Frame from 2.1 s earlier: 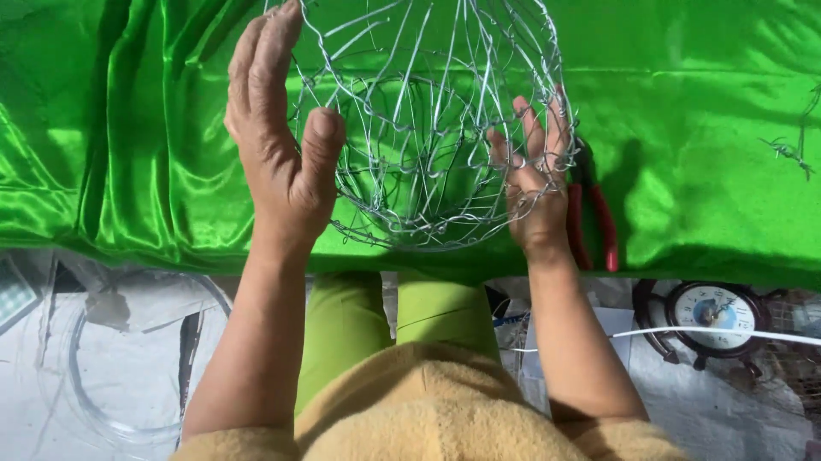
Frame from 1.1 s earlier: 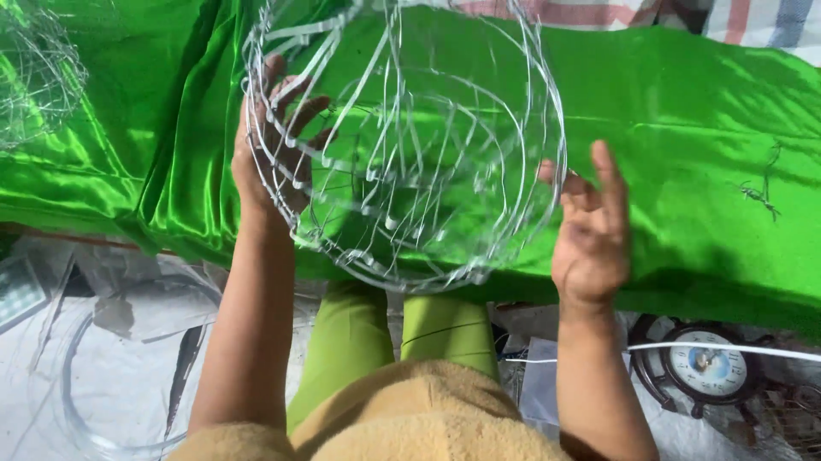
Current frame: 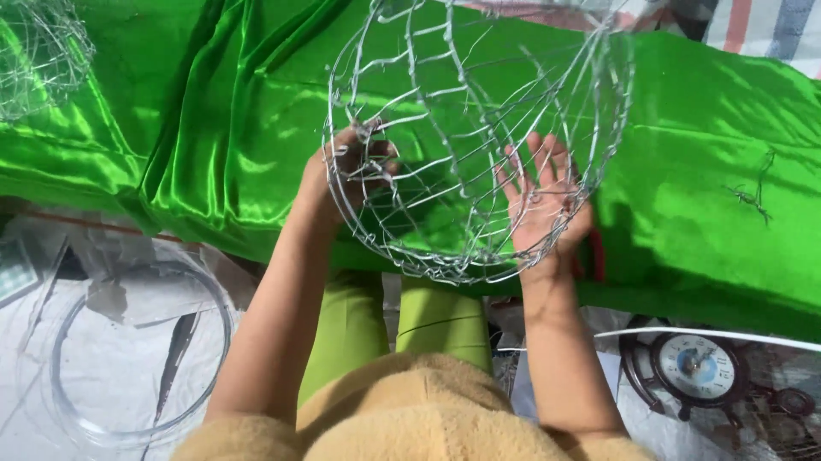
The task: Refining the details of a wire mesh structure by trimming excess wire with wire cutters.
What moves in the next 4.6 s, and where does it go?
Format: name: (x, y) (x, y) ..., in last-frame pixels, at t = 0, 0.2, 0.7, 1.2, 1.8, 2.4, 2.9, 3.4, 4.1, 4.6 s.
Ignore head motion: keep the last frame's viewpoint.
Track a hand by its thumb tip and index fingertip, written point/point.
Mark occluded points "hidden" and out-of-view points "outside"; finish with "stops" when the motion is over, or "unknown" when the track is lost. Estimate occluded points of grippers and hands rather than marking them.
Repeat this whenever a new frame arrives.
round silver wire mesh basket: (477, 128) (453, 137) (446, 151) (453, 155) (449, 122) (469, 122) (490, 131) (457, 118) (456, 107) (446, 124)
left hand: (367, 165)/(361, 127) (355, 165)/(348, 129) (339, 142)/(342, 122) (330, 104)/(355, 112) (288, 105)/(328, 86) (358, 91)/(345, 33) (388, 102)/(368, 42) (327, 147)/(330, 102) (258, 68)/(289, 23) (289, 122)/(317, 78)
right hand: (563, 176)/(555, 140) (520, 192)/(524, 151) (519, 226)/(534, 195) (517, 233)/(541, 212) (536, 239)/(532, 195) (577, 177)/(542, 138) (580, 180)/(551, 143) (562, 183)/(541, 139) (602, 184)/(577, 153) (561, 140)/(532, 115)

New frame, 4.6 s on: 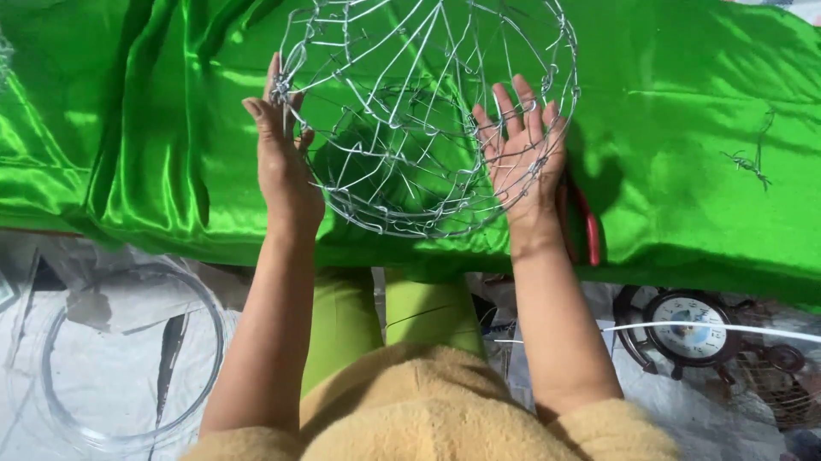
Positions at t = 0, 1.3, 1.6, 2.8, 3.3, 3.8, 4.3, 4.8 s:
round silver wire mesh basket: (427, 100) (428, 74) (436, 75) (425, 80) (433, 73) (429, 75) (427, 78) (428, 72)
red-handled wire cutters: (579, 205) (579, 205) (579, 205) (584, 185) (514, 264) (465, 338) (479, 319) (473, 292)
left hand: (253, 111)/(281, 59) (266, 66)/(306, 50) (269, 67)/(314, 49) (260, 66)/(322, 77) (276, 62)/(334, 81) (284, 68)/(338, 87) (278, 68)/(333, 84) (276, 64)/(331, 83)
right hand: (551, 109)/(519, 83) (564, 109)/(534, 91) (557, 101)/(524, 94) (599, 172)/(603, 182) (545, 301)/(500, 250) (478, 389)/(466, 361) (464, 368)/(461, 355) (507, 370)/(455, 278)

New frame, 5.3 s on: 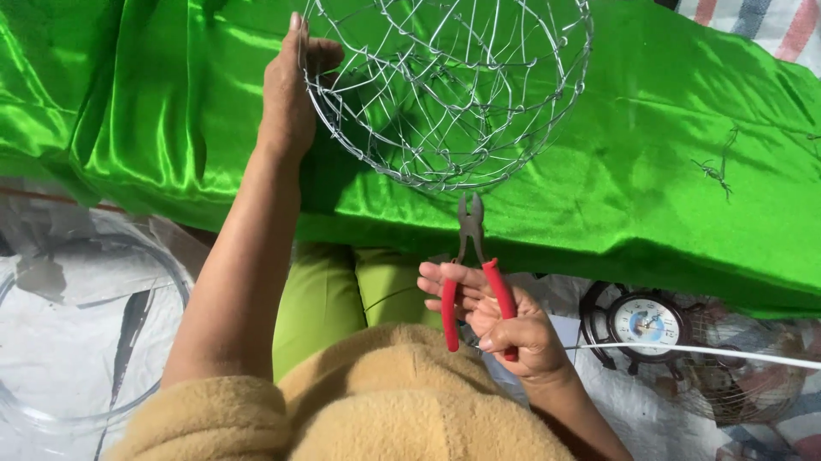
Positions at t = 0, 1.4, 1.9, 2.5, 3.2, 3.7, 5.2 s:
round silver wire mesh basket: (446, 61) (447, 62) (444, 62) (467, 46) (512, 66) (498, 55) (450, 80)
red-handled wire cutters: (473, 271) (450, 249) (455, 247) (501, 230) (541, 242) (551, 182) (548, 211)
left hand: (290, 30)/(340, 53) (286, 31)/(339, 54) (284, 31)/(335, 56) (310, 46)/(342, 58) (300, 88)/(289, 56) (274, 73)/(258, 48) (314, 49)/(327, 20)
right hand: (492, 348)/(446, 270) (450, 314)/(426, 242) (456, 309)/(430, 254) (495, 288)/(473, 230) (537, 304)/(520, 237) (525, 266)/(513, 178) (539, 279)/(525, 218)

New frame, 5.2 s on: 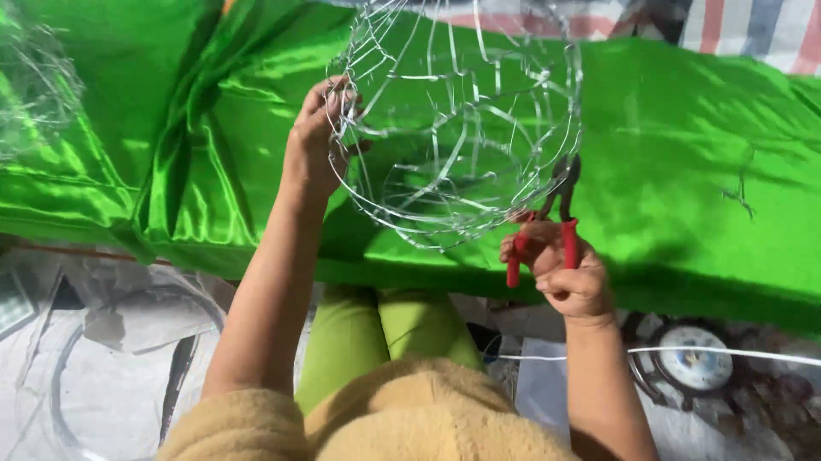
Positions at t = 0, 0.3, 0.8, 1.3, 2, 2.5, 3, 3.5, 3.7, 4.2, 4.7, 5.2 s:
round silver wire mesh basket: (455, 115) (450, 118) (453, 130) (443, 81) (446, 90) (443, 101) (449, 99) (457, 98) (464, 98) (467, 102) (468, 95) (474, 86)
red-handled wire cutters: (549, 223) (547, 240) (548, 261) (547, 281) (479, 258) (486, 265) (472, 269) (473, 267) (468, 271) (446, 265) (433, 258) (423, 262)
left hand: (335, 101)/(345, 78) (341, 114)/(339, 84) (359, 122)/(342, 89) (317, 67)/(340, 49) (355, 122)/(379, 127) (350, 113)/(377, 124) (347, 110)/(378, 122) (350, 109)/(382, 122) (350, 110)/(382, 123) (351, 113)/(381, 126) (350, 115)/(381, 127) (357, 119)/(385, 129)
right hand: (548, 288)/(527, 230) (566, 300)/(529, 241) (570, 322)/(527, 261) (555, 347)/(525, 286) (494, 333)/(457, 253) (500, 334)/(465, 257) (492, 334)/(454, 271) (488, 328)/(450, 267) (488, 336)/(447, 274) (481, 332)/(431, 270) (484, 329)/(413, 259) (473, 337)/(399, 264)

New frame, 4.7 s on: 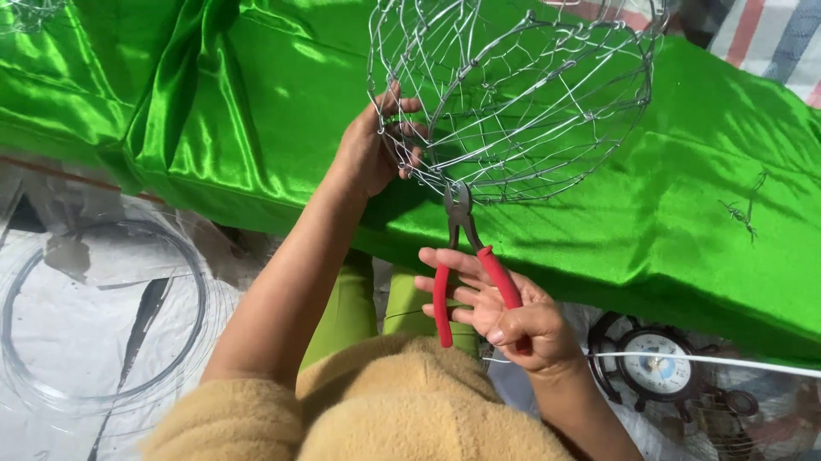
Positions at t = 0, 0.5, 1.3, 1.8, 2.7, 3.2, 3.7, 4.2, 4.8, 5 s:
round silver wire mesh basket: (511, 85) (516, 76) (508, 78) (492, 83) (467, 76) (468, 74) (458, 74) stops
red-handled wire cutters: (466, 259) (458, 263) (572, 216) (591, 219) (588, 245) (586, 251) (569, 261) (566, 257) (579, 259) (569, 261)
left hand: (386, 87)/(415, 104) (391, 92)/(418, 108) (397, 101)/(419, 117) (389, 103)/(410, 120) (377, 104)/(400, 120) stops
right hand: (511, 342)/(444, 257) (502, 351)/(430, 261) (556, 309)/(559, 210) (561, 310)/(563, 202) (583, 324)/(562, 231) (594, 328)/(559, 235) (582, 337)/(542, 246) (567, 324)/(539, 255) (601, 322)/(584, 247) (593, 320)/(583, 256)

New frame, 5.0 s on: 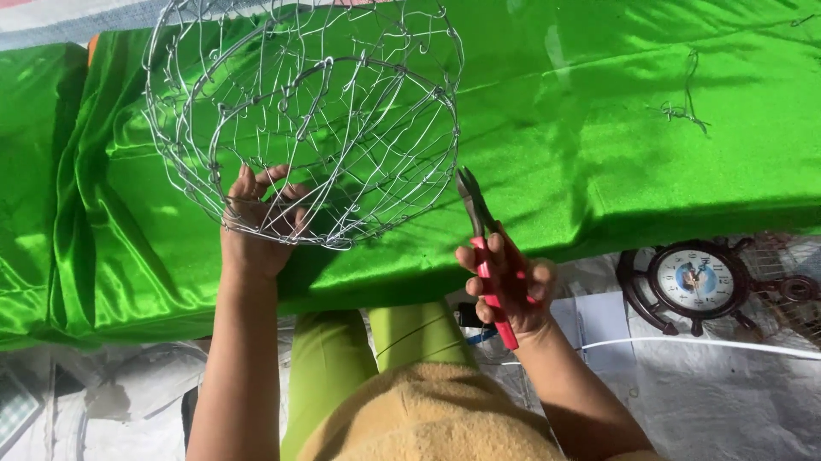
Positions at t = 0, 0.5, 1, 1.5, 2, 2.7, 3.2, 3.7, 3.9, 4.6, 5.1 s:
round silver wire mesh basket: (304, 110) (300, 117) (291, 118) (304, 114) (323, 123) (323, 124) (324, 124) stops
red-handled wire cutters: (490, 243) (481, 246) (476, 244) (476, 252) (426, 284) (422, 271) (402, 291) (400, 290) (403, 288) (416, 281) (418, 277)
right hand: (541, 292)/(496, 235) (530, 286)/(492, 236) (515, 284)/(501, 251) (529, 304)/(473, 254) (474, 347)/(408, 298) (472, 322)/(406, 281) (449, 351)/(382, 304) (438, 351)/(382, 301) (439, 348)/(384, 303) (450, 337)/(403, 307) (441, 331)/(402, 300)

